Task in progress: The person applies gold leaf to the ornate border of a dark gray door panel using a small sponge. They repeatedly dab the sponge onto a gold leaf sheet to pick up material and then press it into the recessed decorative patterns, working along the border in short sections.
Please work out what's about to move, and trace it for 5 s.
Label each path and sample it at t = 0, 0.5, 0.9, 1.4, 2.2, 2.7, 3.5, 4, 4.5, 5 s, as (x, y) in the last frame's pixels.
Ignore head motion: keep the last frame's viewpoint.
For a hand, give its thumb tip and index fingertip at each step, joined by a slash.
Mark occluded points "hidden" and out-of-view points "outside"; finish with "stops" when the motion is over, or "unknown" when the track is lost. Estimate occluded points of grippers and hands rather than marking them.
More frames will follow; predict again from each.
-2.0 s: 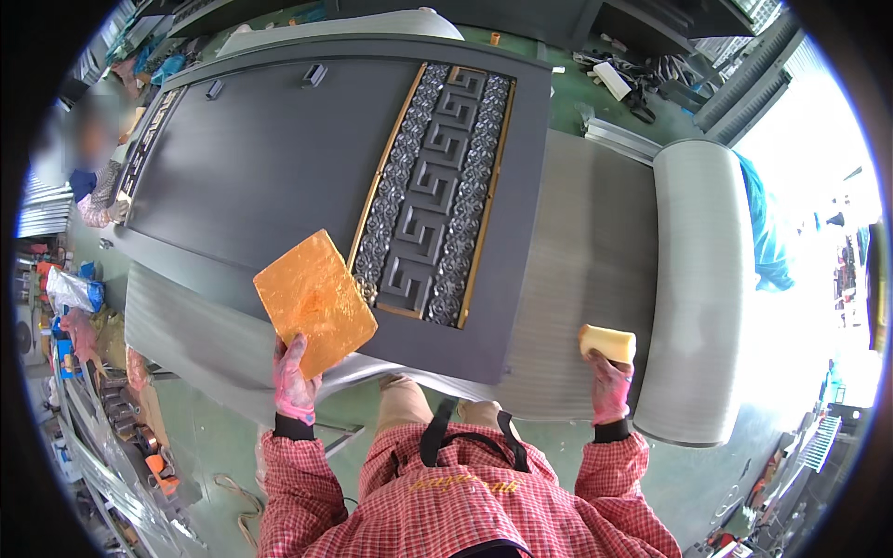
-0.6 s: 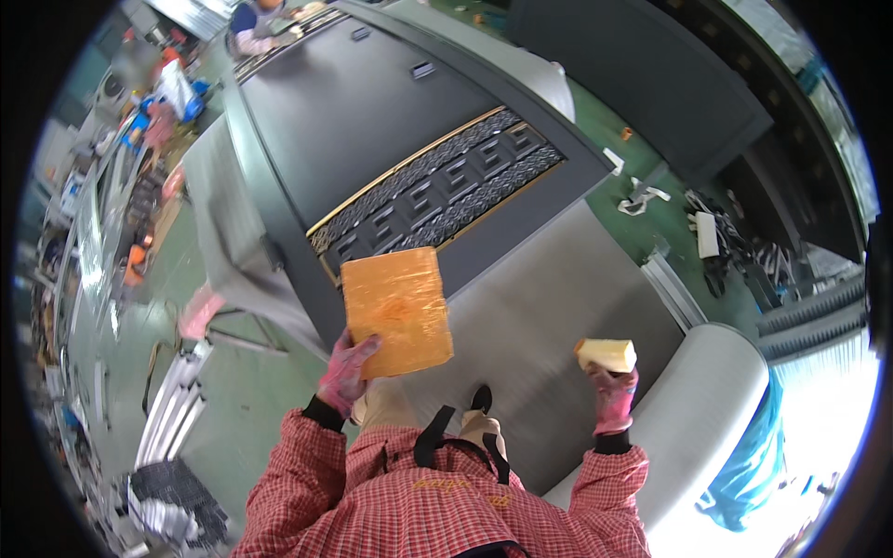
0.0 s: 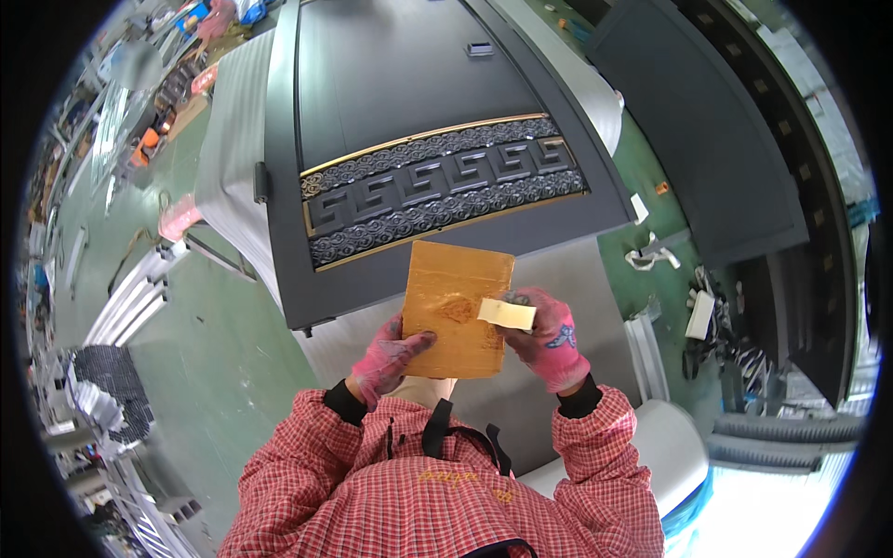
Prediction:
gold leaf sheet: (455, 310) (517, 233) (498, 271) (481, 371) (438, 389) (439, 389) (452, 379) (469, 367) (488, 355) (509, 342)
small yellow sponge: (507, 314) (562, 220) (555, 159) (380, 207) (324, 255) (323, 258) (353, 252) (384, 243) (417, 237) (450, 230)
left hand: (433, 336)/(431, 309) (509, 261)/(494, 241) (511, 296)/(488, 294) (510, 383)/(485, 389) (464, 401)/(446, 408) (465, 400)/(446, 407) (479, 390)/(458, 398) (496, 378)/(475, 385) (518, 366)/(494, 374) (539, 353)/(513, 360)
right hand: (502, 326)/(504, 304) (563, 231)/(557, 207) (559, 172)/(548, 160) (389, 214)/(372, 207) (331, 253)/(318, 254) (331, 256)/(318, 258) (361, 247)/(341, 252) (389, 239)/(372, 244) (423, 230)/(406, 235) (454, 221)/(441, 226)

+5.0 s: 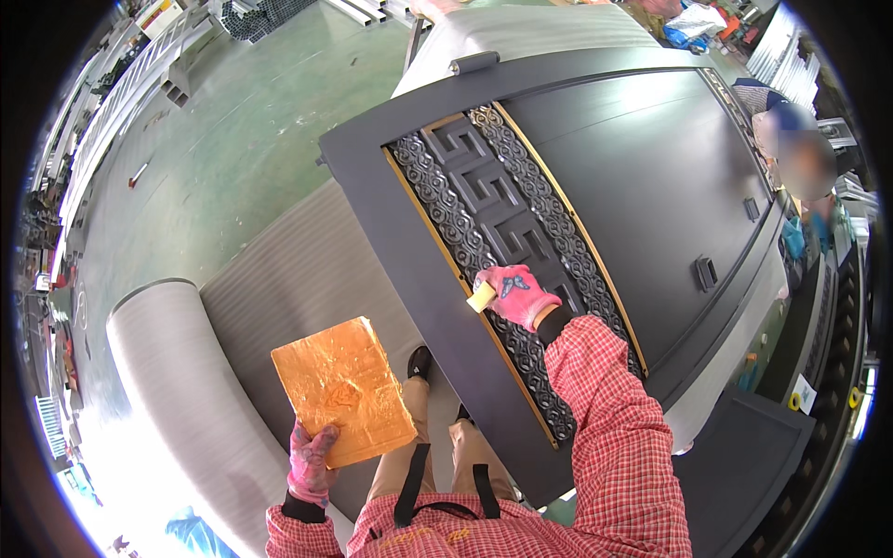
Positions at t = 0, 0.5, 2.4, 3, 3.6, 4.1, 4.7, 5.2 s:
gold leaf sheet: (343, 392) (371, 414) (425, 477) (425, 480) (432, 491) (439, 501) stops
small yellow sponge: (480, 296) (499, 335) (521, 324) (514, 337) (530, 370) (544, 401) (556, 424) (560, 428)
left hand: (334, 430)/(326, 400) (361, 453)/(350, 420) (426, 508)/(409, 484) (427, 511)/(409, 489) (433, 522)/(416, 500) (441, 531)/(424, 508) (443, 536)/(425, 515) (439, 537)/(422, 516)
right hand: (492, 298)/(482, 284) (508, 335)/(502, 320) (524, 331)/(520, 312) (519, 343)/(511, 326) (534, 372)/(527, 360) (548, 404)/(543, 391) (561, 426)/(554, 414) (566, 429)/(560, 420)

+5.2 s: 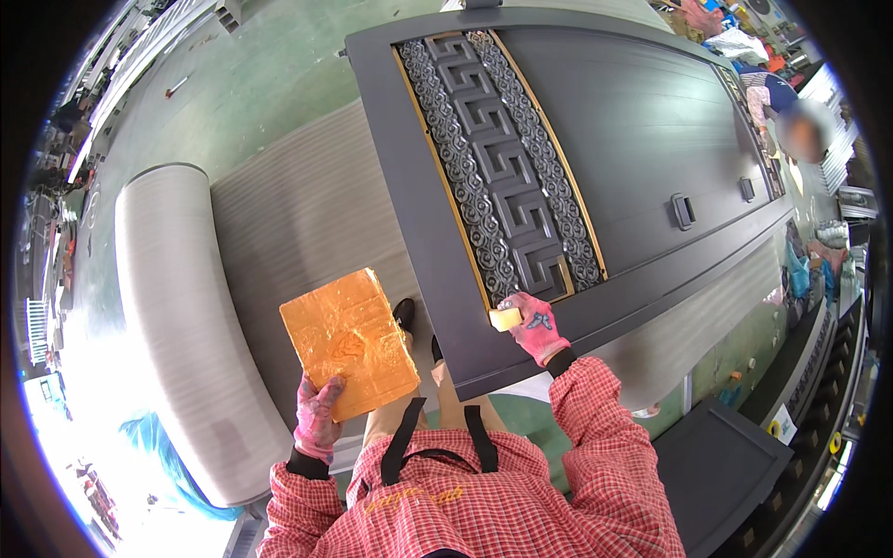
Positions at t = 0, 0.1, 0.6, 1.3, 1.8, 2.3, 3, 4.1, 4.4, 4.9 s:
gold leaf sheet: (349, 345) (348, 344) (348, 344) (348, 329) (274, 240) (282, 157) (275, 47) (279, 21) stops
small yellow sponge: (505, 318) (512, 312) (513, 313) (486, 336) (311, 242) (307, 138) (460, 65) (487, 78) stops
left hand: (339, 380)/(331, 354) (338, 380)/(330, 354) (335, 379)/(329, 352) (323, 359)/(329, 325) (253, 270)/(266, 241) (260, 183)/(271, 160) (249, 61)/(260, 55) (257, 21)/(264, 29) stops
right hand: (512, 322)/(506, 307) (514, 319)/(509, 305) (516, 321)/(512, 303) (466, 350)/(484, 323) (303, 258)/(312, 232) (308, 154)/(311, 126) (445, 70)/(462, 62) (478, 80)/(492, 76) stops

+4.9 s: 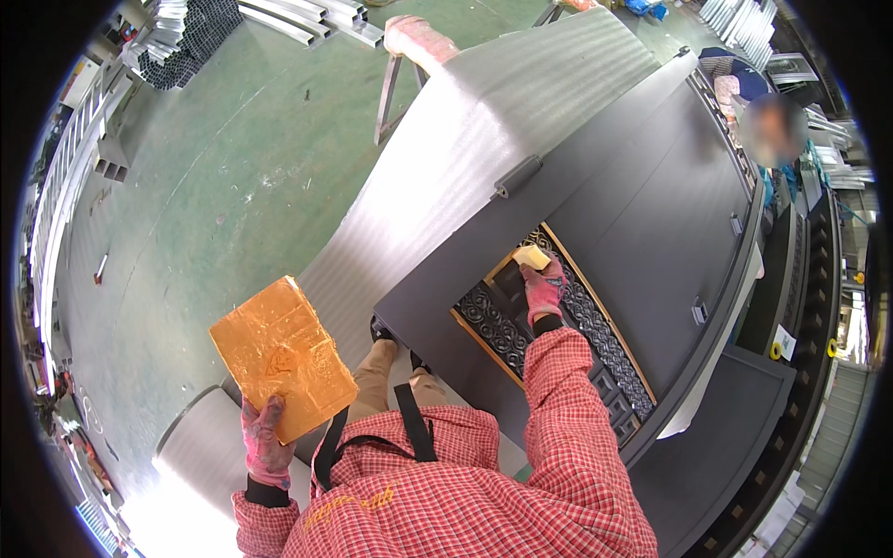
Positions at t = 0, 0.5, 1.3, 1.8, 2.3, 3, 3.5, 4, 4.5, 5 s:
gold leaf sheet: (283, 359) (283, 360) (282, 361) (284, 359) (287, 357) (287, 358) (291, 356) (293, 356) (343, 351) (405, 358)
small yellow sponge: (532, 257) (517, 279) (516, 272) (531, 259) (542, 254) (525, 272) (515, 279) (506, 287) (533, 289) (454, 370)
left hand: (275, 398)/(267, 371) (274, 401)/(267, 372) (273, 403)/(265, 373) (276, 402)/(266, 373) (279, 400)/(270, 370) (277, 400)/(270, 371) (280, 399)/(273, 371) (283, 399)/(275, 370) (329, 386)/(325, 356) (389, 390)/(383, 356)
right hand: (523, 265)/(533, 251) (508, 286)/(520, 272) (513, 278)/(523, 263) (520, 266)/(530, 253) (531, 264)/(543, 250) (514, 281)/(526, 265) (501, 284)/(510, 276) (504, 287)/(513, 278) (516, 298)/(531, 283) (455, 381)/(454, 354)

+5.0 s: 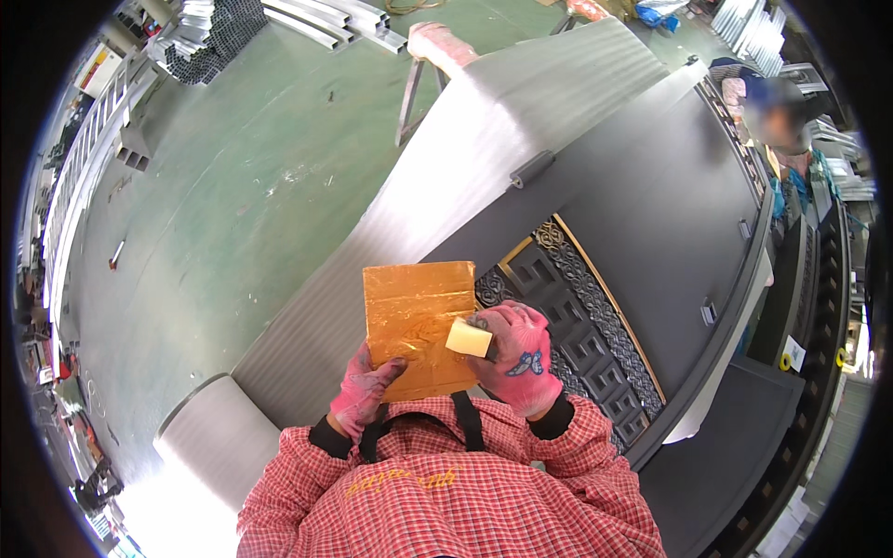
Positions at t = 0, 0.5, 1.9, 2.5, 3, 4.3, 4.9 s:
gold leaf sheet: (421, 331) (393, 323) hidden (376, 317) (398, 317) stops
small yellow sponge: (469, 339) (521, 316) (528, 283) (547, 295) (547, 284) (540, 300) (535, 301)
left hand: (404, 359)/(400, 329) (376, 357)/(372, 328) unknown
right hand: (469, 351)/(470, 322) (501, 323)/(516, 300) (523, 287)/(533, 280) (541, 299)/(548, 289) (535, 292)/(545, 281) (537, 302)/(543, 290) (539, 302)/(540, 289)

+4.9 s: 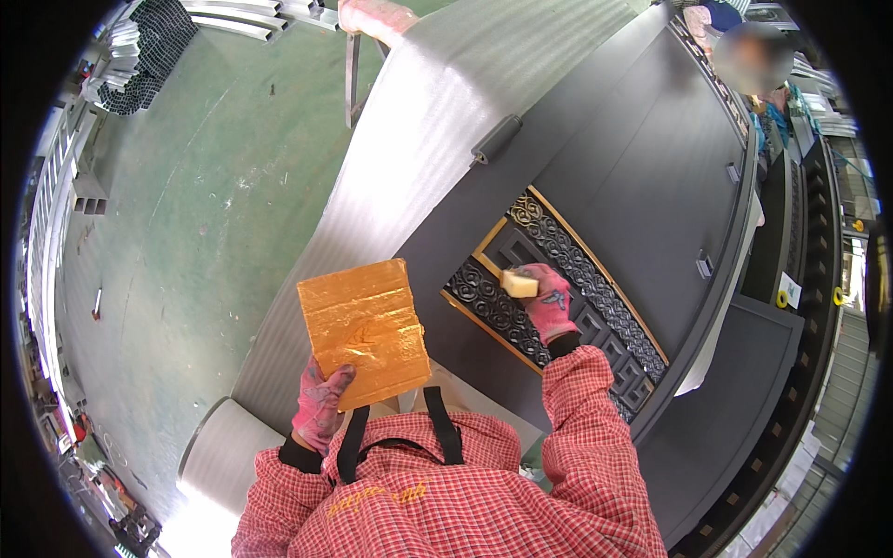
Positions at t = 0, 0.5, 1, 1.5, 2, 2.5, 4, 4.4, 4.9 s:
gold leaf sheet: (364, 333) (370, 334) (400, 322) (369, 311) (364, 308) (365, 305) (416, 319) (389, 321) (394, 322)
small yellow sponge: (519, 285) (545, 255) (441, 332) (540, 258) (530, 259) (532, 258) (465, 333) (538, 249) (542, 254)
left hand: (350, 370)/(341, 341) (355, 369)/(348, 341) (379, 352)/(377, 322) (345, 342)/(344, 318) (337, 338)/(340, 316) (345, 335)/(345, 312) (395, 344)/(390, 321) (367, 352)/(365, 330) (376, 355)/(369, 331)
right hand: (523, 285)/(523, 271) (540, 262)/(548, 248) (445, 340)/(442, 309) (526, 264)/(537, 257) (518, 265)/(527, 256) (519, 267)/(530, 257) (468, 333)/(470, 308) (533, 255)/(541, 243) (538, 262)/(548, 247)

